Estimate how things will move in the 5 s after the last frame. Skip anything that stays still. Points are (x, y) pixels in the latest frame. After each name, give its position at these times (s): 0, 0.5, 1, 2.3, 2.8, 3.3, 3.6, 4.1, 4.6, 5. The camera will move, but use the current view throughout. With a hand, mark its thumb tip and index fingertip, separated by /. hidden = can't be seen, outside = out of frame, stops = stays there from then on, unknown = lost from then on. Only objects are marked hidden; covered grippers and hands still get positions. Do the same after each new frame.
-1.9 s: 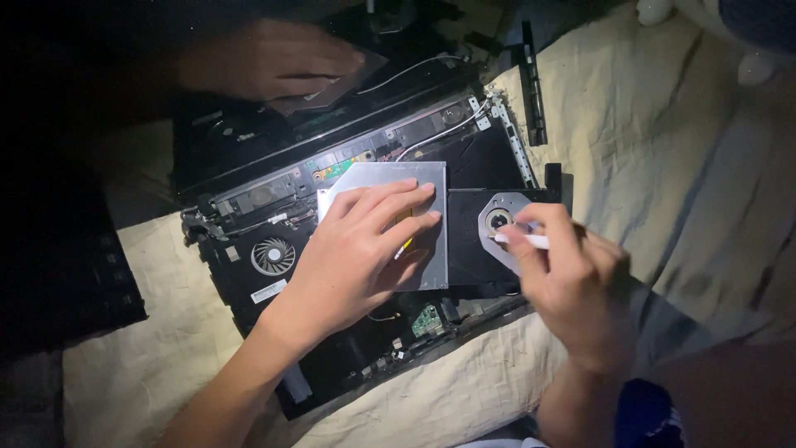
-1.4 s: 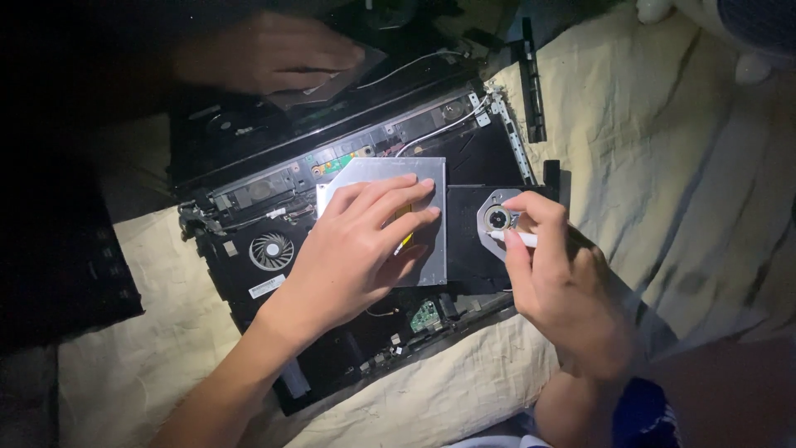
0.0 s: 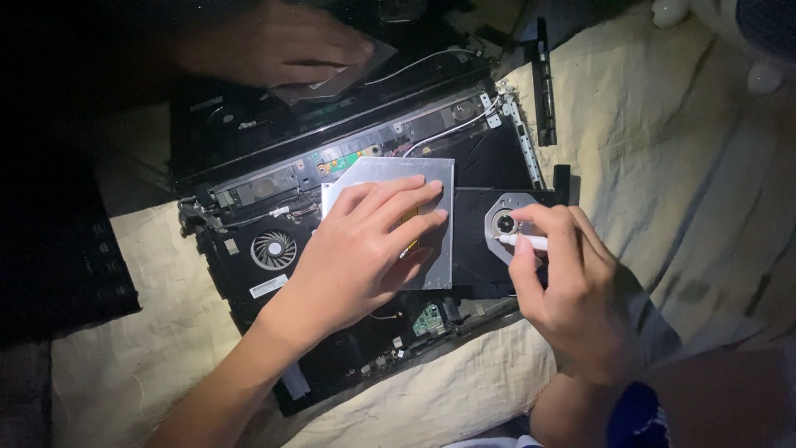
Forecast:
right hand: (524, 245)/(520, 213) (511, 237)/(520, 220) (522, 242)/(525, 214) (528, 238)/(544, 201) (507, 240)/(524, 196) (518, 233)/(529, 188) (541, 243)/(539, 210) (522, 235)/(520, 198) (518, 245)/(511, 196) (529, 252)/(517, 200)

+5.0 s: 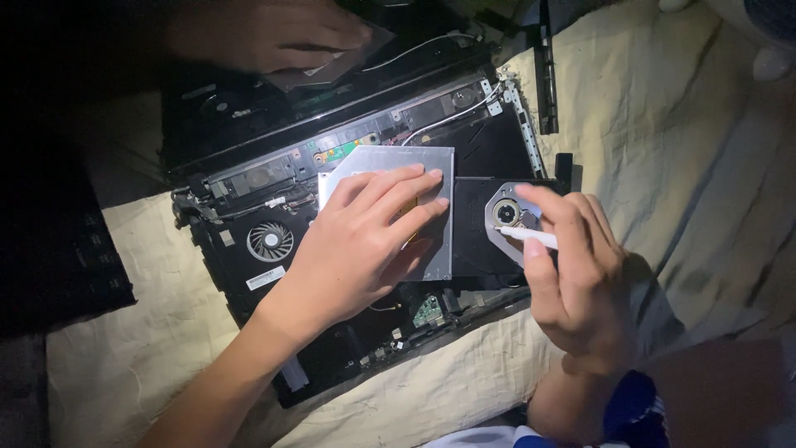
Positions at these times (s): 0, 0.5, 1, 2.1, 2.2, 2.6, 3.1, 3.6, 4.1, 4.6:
small white screwdriver: (530, 235) (525, 240) (527, 238) (530, 230) (542, 230) (612, 211) (556, 227) (561, 229) (566, 225) (566, 234)
right hand: (533, 243)/(522, 191) (519, 247)/(512, 212) (535, 227)/(533, 221) (520, 219)/(517, 227) (534, 215)/(526, 225) (597, 205)/(613, 201) (543, 217)/(554, 220) (549, 212)/(557, 221) (555, 209)/(566, 216) (555, 214)/(559, 226)

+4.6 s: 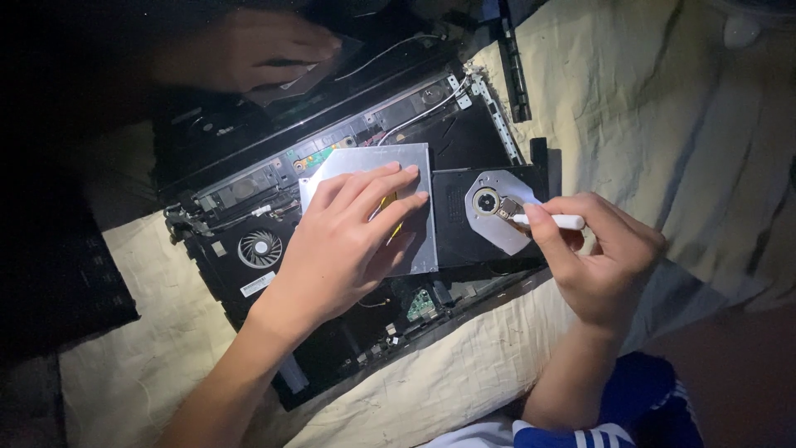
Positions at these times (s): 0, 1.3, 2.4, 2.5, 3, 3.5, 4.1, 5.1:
right hand: (537, 202)/(541, 213) (529, 204)/(537, 208) (527, 210)/(562, 184) (527, 212)/(560, 187) (546, 212)/(578, 171) (547, 205)/(595, 177) (544, 203)/(589, 172) (538, 204)/(579, 158)

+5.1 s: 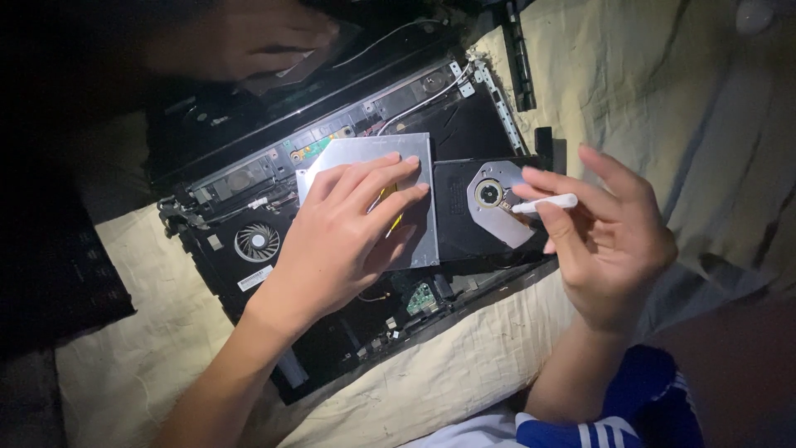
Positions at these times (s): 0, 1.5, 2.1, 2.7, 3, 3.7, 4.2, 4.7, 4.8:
right hand: (546, 197)/(589, 149) (567, 192)/(625, 146) (554, 189)/(581, 171) (551, 190)/(580, 170) (557, 189)/(585, 171) (561, 189)/(601, 165) (545, 192)/(571, 173) (559, 180)/(586, 168) (555, 182)/(584, 174)

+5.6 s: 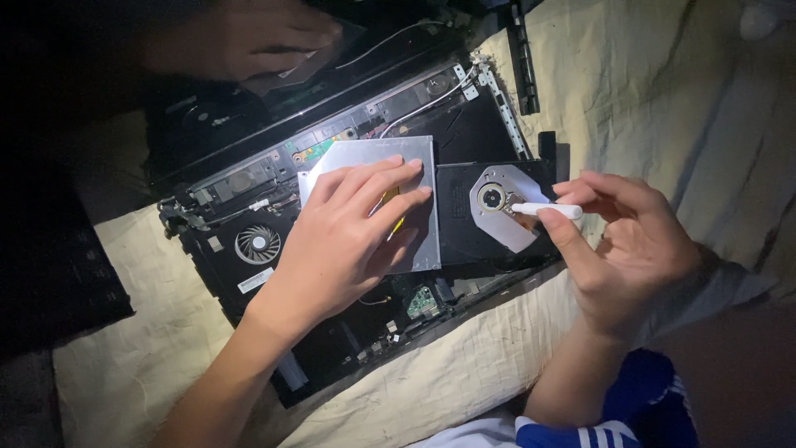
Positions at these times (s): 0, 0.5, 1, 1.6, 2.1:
small white screwdriver: (547, 209) (548, 209) (539, 224) (544, 209) (549, 211)
right hand: (553, 204)/(592, 173) (554, 205)/(598, 175) (543, 224)/(574, 207) (549, 203)/(580, 182) (556, 205)/(592, 186)

